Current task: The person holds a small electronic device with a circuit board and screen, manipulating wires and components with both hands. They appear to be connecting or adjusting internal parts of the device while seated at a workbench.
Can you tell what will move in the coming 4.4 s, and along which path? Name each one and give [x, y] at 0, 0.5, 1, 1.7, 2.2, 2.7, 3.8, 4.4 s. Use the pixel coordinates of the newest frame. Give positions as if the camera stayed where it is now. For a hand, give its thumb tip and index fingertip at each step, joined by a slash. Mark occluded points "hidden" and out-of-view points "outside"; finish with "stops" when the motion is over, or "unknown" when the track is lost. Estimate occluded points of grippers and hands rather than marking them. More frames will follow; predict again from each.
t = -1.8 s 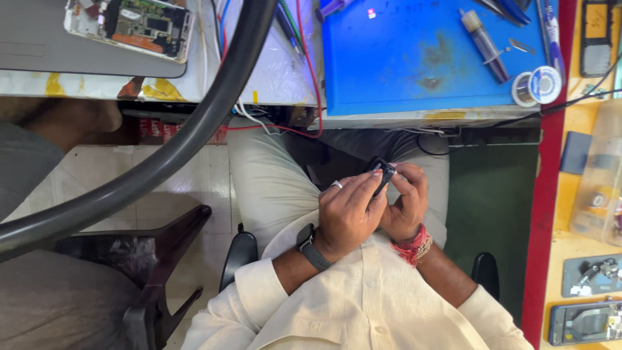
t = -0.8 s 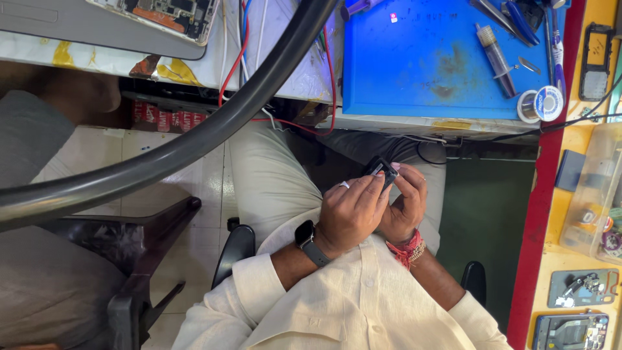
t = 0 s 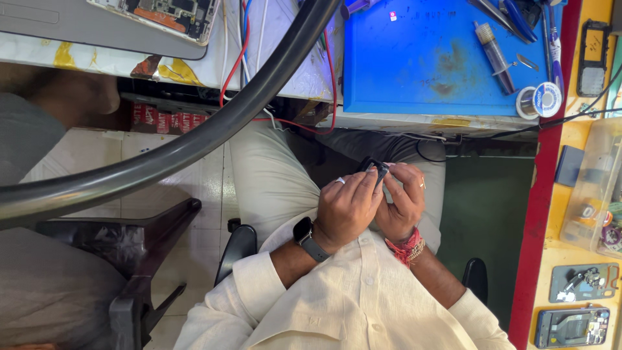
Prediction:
small black keypad phone with exposed circuit board and screen: [374, 173] [374, 176] [369, 204] [367, 201] [366, 201] stops
left hand: [381, 181]/[376, 170] [375, 179]/[370, 169] [362, 186]/[364, 176] [354, 180]/[361, 174] [353, 180]/[360, 175] [358, 186]/[362, 173] [355, 182]/[357, 174] [359, 188]/[358, 182]
right hand: [373, 180]/[381, 172] [374, 181]/[380, 172] [368, 187]/[370, 177] [367, 184]/[368, 178] [366, 184]/[367, 179] [368, 178]/[367, 174] [361, 179]/[361, 171] [367, 176]/[362, 167]

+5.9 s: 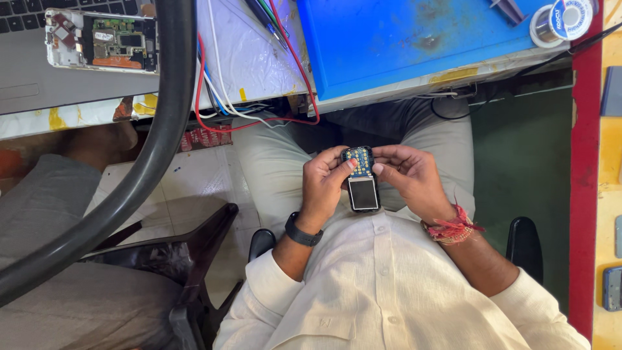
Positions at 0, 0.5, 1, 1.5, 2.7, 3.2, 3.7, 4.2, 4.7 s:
small black keypad phone with exposed circuit board and screen: [361, 179] [366, 183] stops
left hand: [352, 160]/[356, 151] [357, 163]/[361, 152] [361, 166]/[363, 159] [361, 166]/[362, 158] [366, 170]/[367, 161] stops
right hand: [373, 163]/[367, 147] [367, 166]/[366, 151] [366, 168]/[368, 165] [373, 169]/[374, 164] [377, 174]/[378, 168] [376, 174]/[378, 169] [378, 173]/[378, 171] [374, 176]/[378, 171] [375, 178]/[379, 172]

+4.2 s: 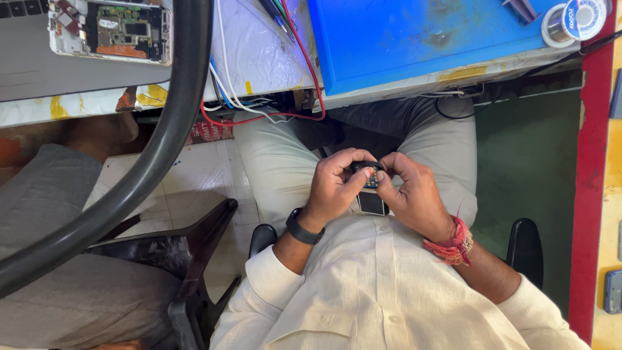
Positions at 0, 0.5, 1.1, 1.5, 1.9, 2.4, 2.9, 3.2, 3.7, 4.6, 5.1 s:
small black keypad phone with exposed circuit board and screen: [370, 189] [368, 184] [370, 184] [372, 188] [371, 182] [364, 169] [371, 169] [374, 163] [375, 158] [384, 169] [387, 165]
left hand: [369, 169]/[374, 161] [371, 170]/[373, 162] [366, 161]/[371, 154] [369, 166]/[373, 159] [373, 168]/[375, 164] [358, 155]/[357, 152] [378, 169]/[367, 156] [365, 158]/[359, 146] [371, 168]/[363, 138] [374, 181]/[373, 144] [373, 173]/[371, 142]
right hand: [378, 174]/[382, 169] [378, 176]/[382, 170] [381, 168]/[376, 164] [381, 173]/[380, 170] [380, 179]/[383, 170] [374, 173]/[379, 149] [382, 165]/[373, 154] [373, 164]/[379, 142] [373, 170]/[380, 146] [378, 180]/[389, 154] [383, 173]/[394, 150]

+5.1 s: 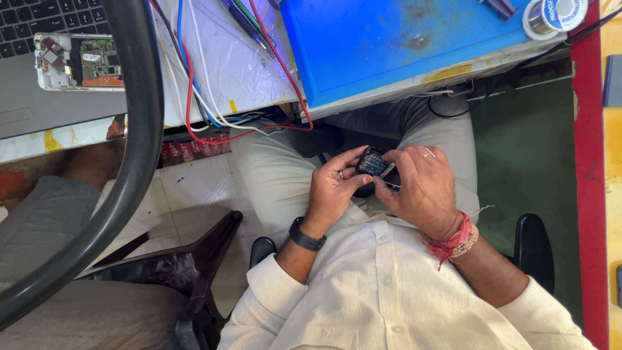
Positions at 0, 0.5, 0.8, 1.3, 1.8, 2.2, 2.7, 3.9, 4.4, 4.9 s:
small black keypad phone with exposed circuit board and screen: [382, 169] [381, 168] [382, 169] [378, 168] [371, 166] [368, 167] [368, 165] [364, 172] [362, 175] [361, 177]
left hand: [369, 178]/[365, 148] [369, 181]/[364, 149] [370, 181]/[365, 149] [375, 185]/[369, 149] [375, 186]/[365, 151] [376, 185]/[367, 153] [352, 162]/[350, 151] [350, 166]/[354, 155] [350, 167]/[355, 158] [350, 171]/[355, 162]
right hand: [377, 179]/[387, 155] [376, 179]/[384, 154] [377, 180]/[384, 155] [379, 178]/[384, 155] [377, 175]/[378, 155] [373, 174]/[373, 156] [366, 177]/[354, 158] [367, 181]/[357, 162] [366, 183]/[356, 167] [365, 187]/[356, 170]

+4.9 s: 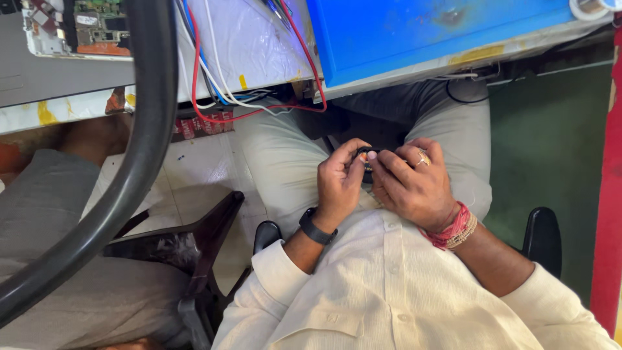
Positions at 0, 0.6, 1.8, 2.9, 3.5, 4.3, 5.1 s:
small black keypad phone with exposed circuit board and screen: [373, 162] [373, 166] [383, 158] [382, 159] [381, 160] [382, 163] [389, 162]
left hand: [362, 156]/[367, 146] [363, 159]/[368, 149] [365, 151]/[374, 137] [362, 149]/[373, 139] [359, 148]/[371, 140] [361, 149]/[372, 141] [373, 172]/[374, 133]
right hand: [378, 173]/[370, 156] [380, 177]/[373, 160] [387, 173]/[380, 151] [386, 174]/[380, 154] [385, 177]/[380, 156] [386, 177]/[379, 157] [390, 175]/[387, 154]

